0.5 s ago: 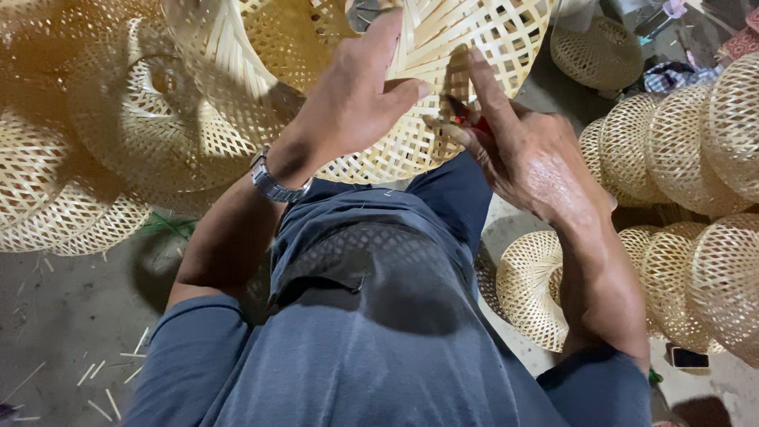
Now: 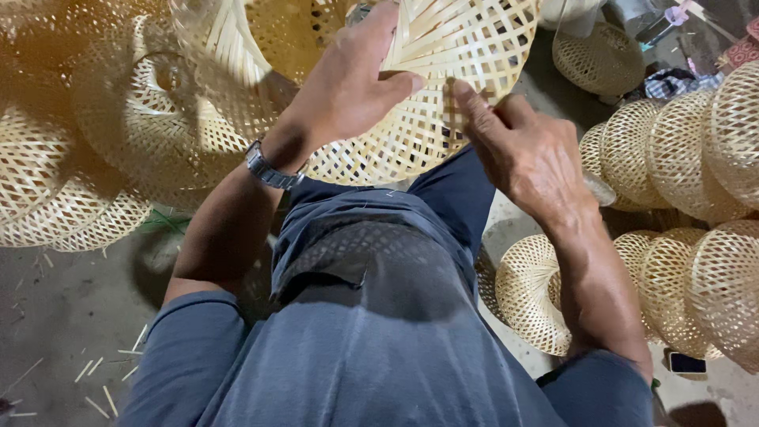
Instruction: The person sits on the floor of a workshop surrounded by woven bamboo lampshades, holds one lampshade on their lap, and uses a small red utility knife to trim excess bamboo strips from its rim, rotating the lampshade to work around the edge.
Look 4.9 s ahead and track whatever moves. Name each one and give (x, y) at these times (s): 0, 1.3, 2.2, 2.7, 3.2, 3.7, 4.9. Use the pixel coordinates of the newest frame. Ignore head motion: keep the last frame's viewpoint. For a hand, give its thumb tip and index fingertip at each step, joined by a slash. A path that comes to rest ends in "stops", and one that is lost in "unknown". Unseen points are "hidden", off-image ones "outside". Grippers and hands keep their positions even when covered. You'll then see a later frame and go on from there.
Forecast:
woven bamboo lampshade: (359, 65) (346, 44) (365, 76) (381, 64) (387, 43) (365, 43) (386, 49)
small red utility knife: (522, 142) (503, 134) (478, 149) (510, 124) (512, 139) (470, 187) (515, 103)
left hand: (425, 78)/(419, 18) (419, 79)/(408, 12) (354, 25)/(356, 32) (378, 27)/(383, 13) (370, 18)/(373, 1) outside (438, 1)/outside
right hand: (471, 128)/(456, 81) (459, 122)/(463, 74) (454, 130)/(467, 101) (465, 107)/(494, 82) (466, 122)/(493, 104) (484, 145)/(472, 141) (459, 111)/(491, 72)

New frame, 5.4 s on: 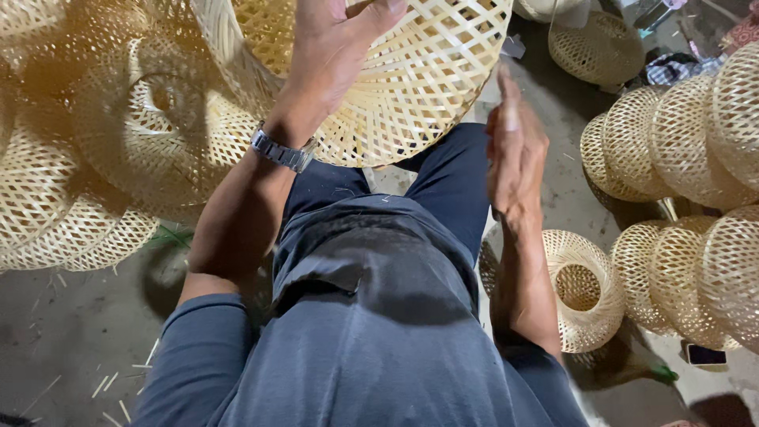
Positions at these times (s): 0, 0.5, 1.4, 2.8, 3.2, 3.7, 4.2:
woven bamboo lampshade: (353, 59) (361, 53) (394, 66) (356, 41) (389, 48) (394, 58) (379, 38)
small red utility knife: (492, 154) (492, 155) hidden hidden (513, 133) (460, 192) (493, 132)
left hand: (399, 4)/outside (376, 0)/outside (341, 11)/(345, 7) (367, 22)/outside outside outside outside
right hand: (510, 112)/(505, 71) (515, 111)/(511, 72) (519, 71)/(535, 33) (473, 106)/(477, 60) (541, 74)/(521, 84) (471, 144)/(452, 142) (479, 108)/(483, 94)

